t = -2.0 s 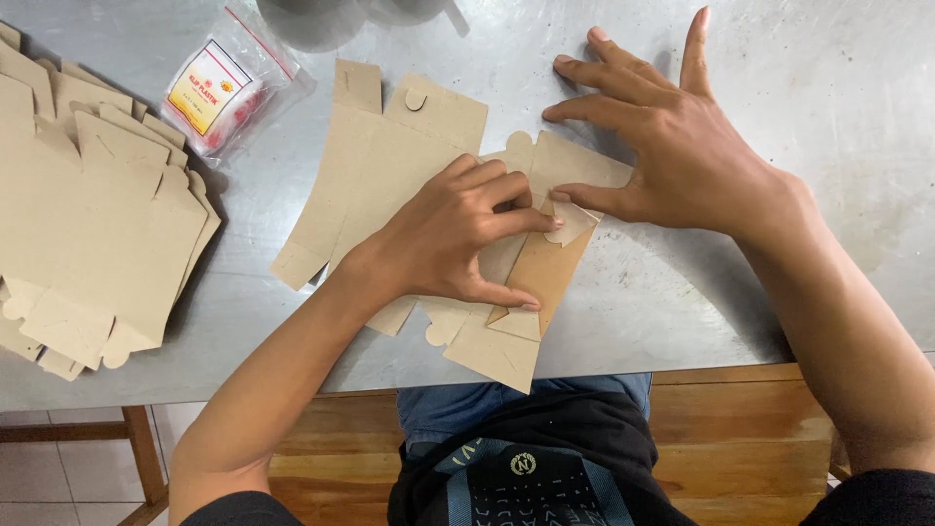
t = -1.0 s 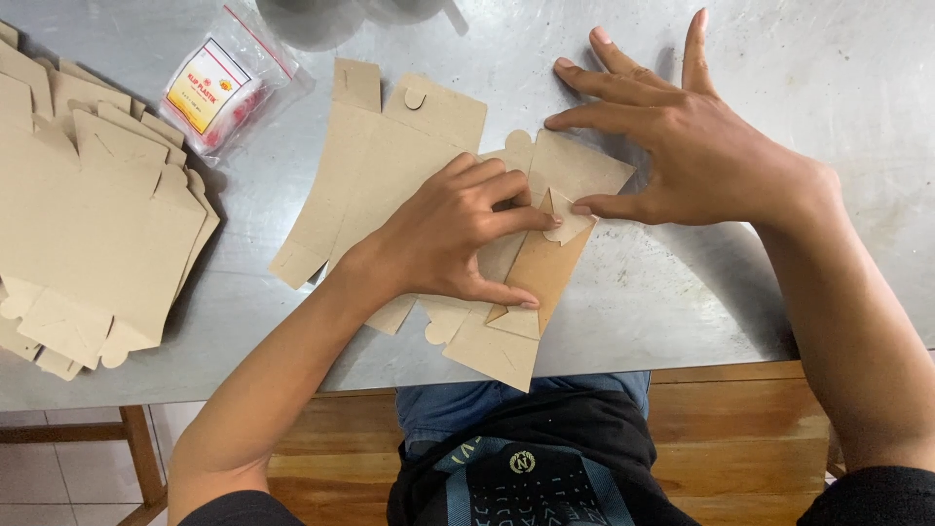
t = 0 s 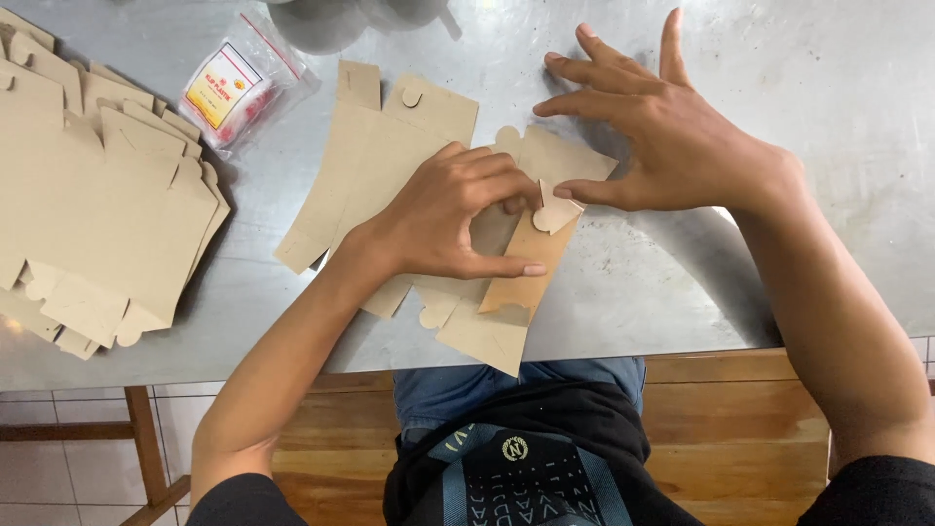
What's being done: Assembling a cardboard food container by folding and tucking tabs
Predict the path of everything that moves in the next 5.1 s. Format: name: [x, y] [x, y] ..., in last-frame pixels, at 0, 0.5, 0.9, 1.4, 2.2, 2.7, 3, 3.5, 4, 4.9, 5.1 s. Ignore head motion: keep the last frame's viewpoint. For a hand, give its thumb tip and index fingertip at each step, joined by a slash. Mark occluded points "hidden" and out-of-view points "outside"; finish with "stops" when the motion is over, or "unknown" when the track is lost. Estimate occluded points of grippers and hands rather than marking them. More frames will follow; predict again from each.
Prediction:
brown cardboard food container: [435, 209] [440, 224] [442, 226] [427, 225] [410, 190] [420, 136] [417, 133] [412, 124] stops
left hand: [545, 272]/[532, 215] [546, 337]/[535, 291] [534, 340]/[565, 324] [507, 317]/[510, 319] [533, 217]/[521, 222] [578, 183]/[544, 143] [575, 199]/[544, 157] [520, 118]/[526, 129] [536, 130]/[547, 129] [526, 119]/[535, 121] [528, 121]/[528, 124]
right hand: [562, 194]/[536, 116] [617, 183]/[592, 192] [593, 184]/[538, 166] [570, 167]/[521, 174] [544, 205]/[528, 155] [580, 117]/[594, 115] [586, 90]/[602, 93] [608, 77]/[603, 72] [563, 117]/[578, 112] [552, 115]/[562, 93] [545, 122]/[551, 74]

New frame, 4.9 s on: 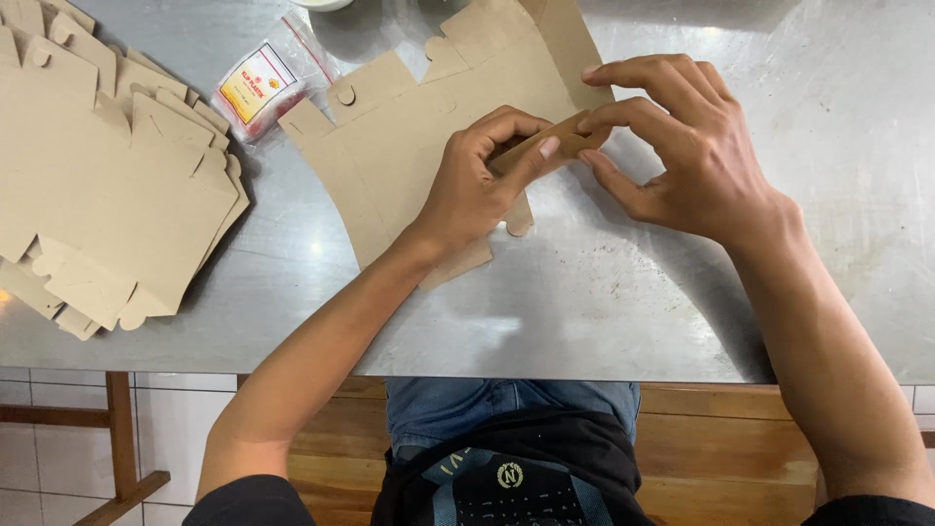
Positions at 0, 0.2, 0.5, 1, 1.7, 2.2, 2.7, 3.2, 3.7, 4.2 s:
brown cardboard food container: [438, 136] [438, 135] [436, 136] [435, 136] [435, 136] [435, 135] [438, 134] [437, 134] [442, 144] [492, 179]
left hand: [555, 142]/[562, 145] [556, 144]/[556, 148] [560, 149]/[569, 139] [549, 140]/[555, 147] [544, 137]/[555, 135] [553, 139]/[552, 150] [562, 151]/[565, 145] [564, 155]/[562, 147] [571, 171]/[569, 151] [597, 273]/[610, 255]
right hand: [579, 141]/[591, 121] [571, 146]/[583, 103] [566, 149]/[577, 100] [570, 160]/[588, 112] [572, 138]/[578, 113] [572, 130]/[584, 100] [578, 138]/[587, 129] [575, 143]/[586, 135] [623, 109]/[610, 77] [634, 82]/[633, 58]

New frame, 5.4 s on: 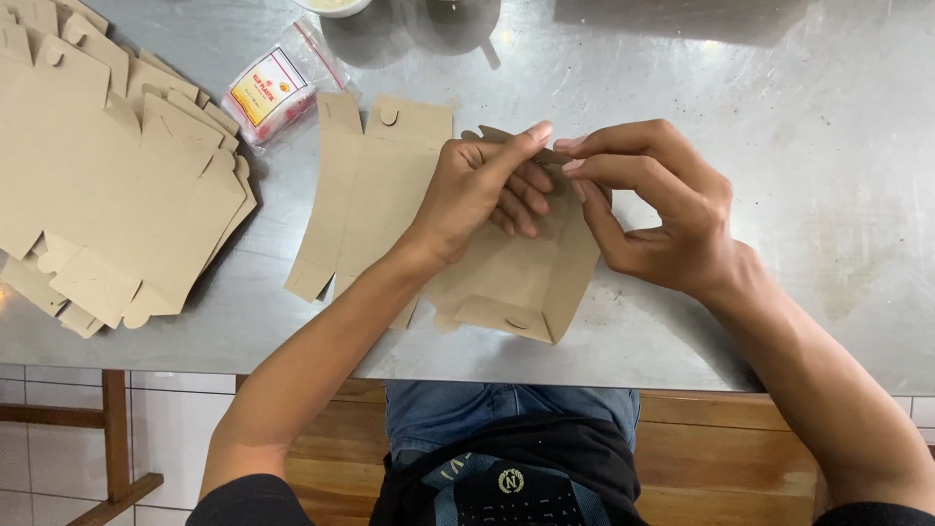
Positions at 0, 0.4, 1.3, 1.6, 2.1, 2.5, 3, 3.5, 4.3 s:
brown cardboard food container: [446, 219] [445, 196] [456, 159] [487, 128] [513, 112] [531, 103] [546, 93] [543, 88] [529, 87]
left hand: [548, 129]/[547, 193] [537, 146]/[548, 185] [524, 189]/[489, 214] [512, 208]/[506, 237] [539, 159]/[513, 197] [558, 164]/[575, 170] [573, 184]/[570, 183] [578, 188]/[574, 190] [578, 195]/[585, 174]
right hand: [582, 167]/[574, 170] [606, 157]/[613, 113] [611, 238]/[560, 208] [570, 280]/[522, 229] [562, 241]/[552, 174] [598, 207]/[598, 152] [613, 172]/[633, 162] [618, 162]/[639, 151] [603, 175]/[636, 122]

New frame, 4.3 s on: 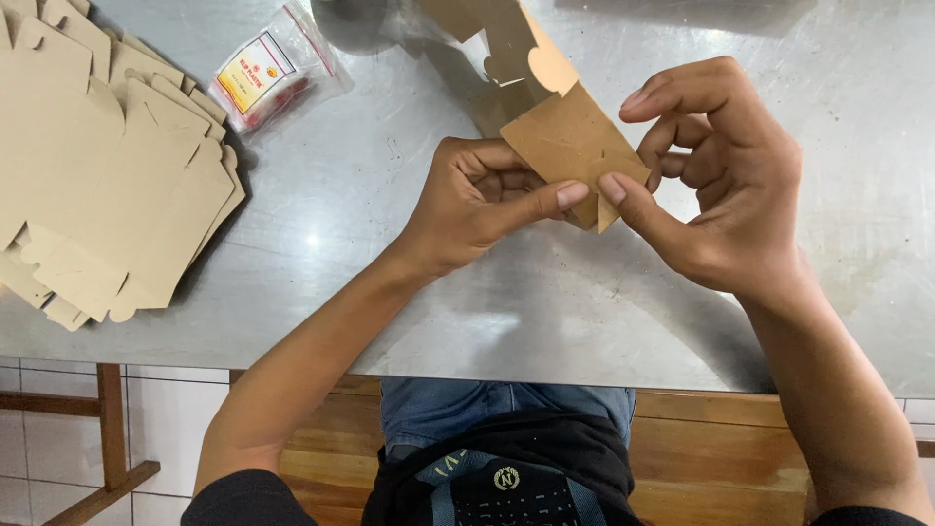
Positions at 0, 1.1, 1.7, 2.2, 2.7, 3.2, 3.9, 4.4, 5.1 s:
brown cardboard food container: [526, 80] [450, 90] [475, 87] [565, 100] [643, 140] [648, 211] [601, 253] [581, 201] [587, 229]
left hand: [576, 195]/[584, 173] [568, 183]/[557, 109] [573, 211]/[567, 130] [528, 164]/[560, 145] [291, 511]/[523, 502] outside/[27, 307] [594, 269]/[581, 228] [576, 210]/[573, 167] [572, 213]/[562, 192]
right hand: [602, 174]/[638, 120] [561, 180]/[604, 106] [625, 151]/[655, 69] [725, 156]/[745, 60] [811, 165]/[855, 56] [832, 135]/[733, 27] [669, 161]/[649, 94] [634, 150]/[603, 168] [607, 190]/[611, 169]

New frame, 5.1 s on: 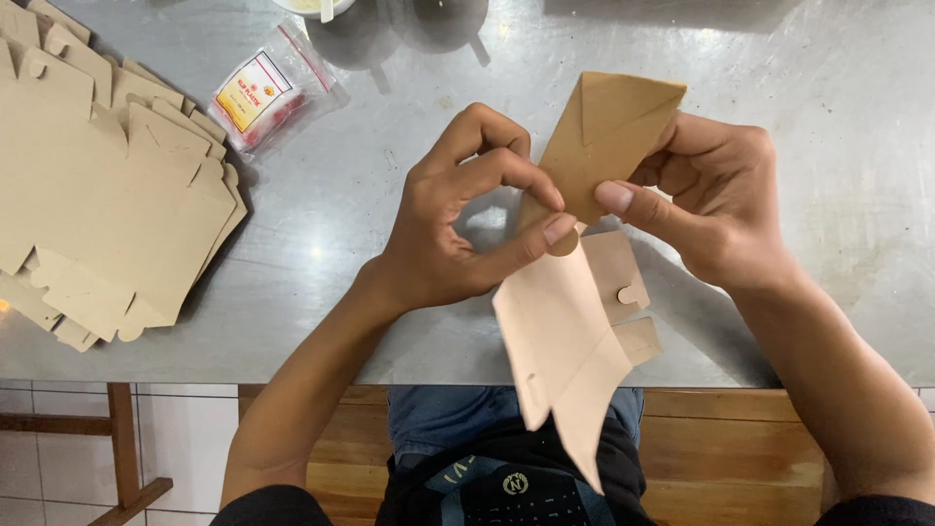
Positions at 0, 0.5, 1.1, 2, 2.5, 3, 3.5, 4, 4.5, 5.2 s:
brown cardboard food container: [584, 234] [610, 210] [608, 208] [609, 205] [611, 197] [609, 191] [565, 211] [522, 218] [504, 213] [496, 237]
left hand: [568, 219]/[557, 198] [548, 178]/[533, 181] [543, 173]/[530, 173] [543, 169]/[536, 160] [552, 179]/[542, 172] [547, 169]/[543, 168] [514, 134]/[516, 90] [466, 91]/[481, 138] [474, 93]/[449, 144] [553, 195]/[526, 227]
right hand: [603, 194]/[606, 173] [604, 198]/[601, 183] [610, 216]/[608, 194] [608, 170]/[612, 160] [606, 165]/[610, 172] [601, 162]/[593, 160] [619, 188]/[574, 166] [721, 133]/[688, 116] [608, 252]/[598, 215] [582, 210]/[598, 229]

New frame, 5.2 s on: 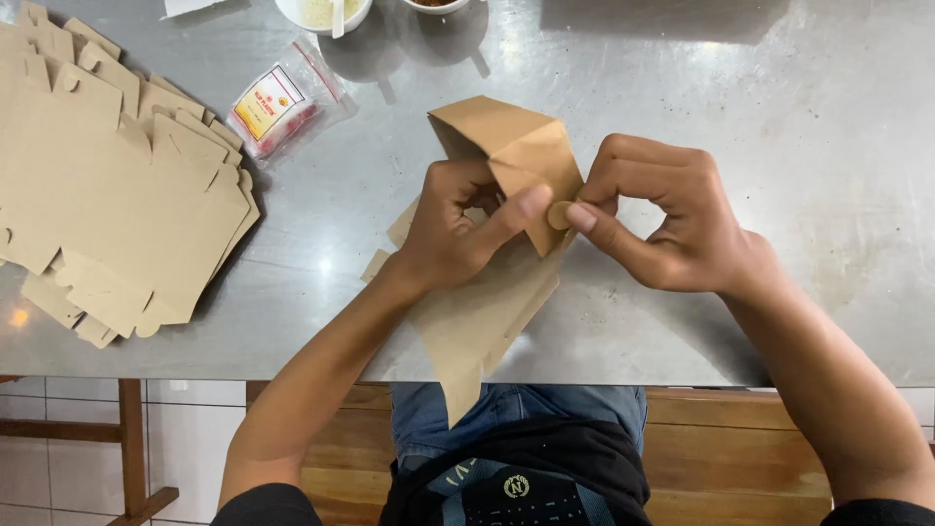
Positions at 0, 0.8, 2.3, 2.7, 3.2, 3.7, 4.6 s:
brown cardboard food container: [489, 234] [505, 200] [523, 158] [520, 154] [520, 157] [520, 158] [491, 137]
left hand: [542, 194]/[518, 225] [542, 191]/[541, 174] [549, 228]/[550, 170] [548, 207]/[542, 148] [548, 208]/[539, 143] [548, 212]/[541, 142] [558, 221]/[526, 228]
right hand: [568, 208]/[584, 226] [576, 176]/[596, 176] [578, 185]/[570, 118] [552, 192]/[565, 96] [540, 198]/[568, 85] [542, 192]/[568, 74] [650, 122]/[605, 80]

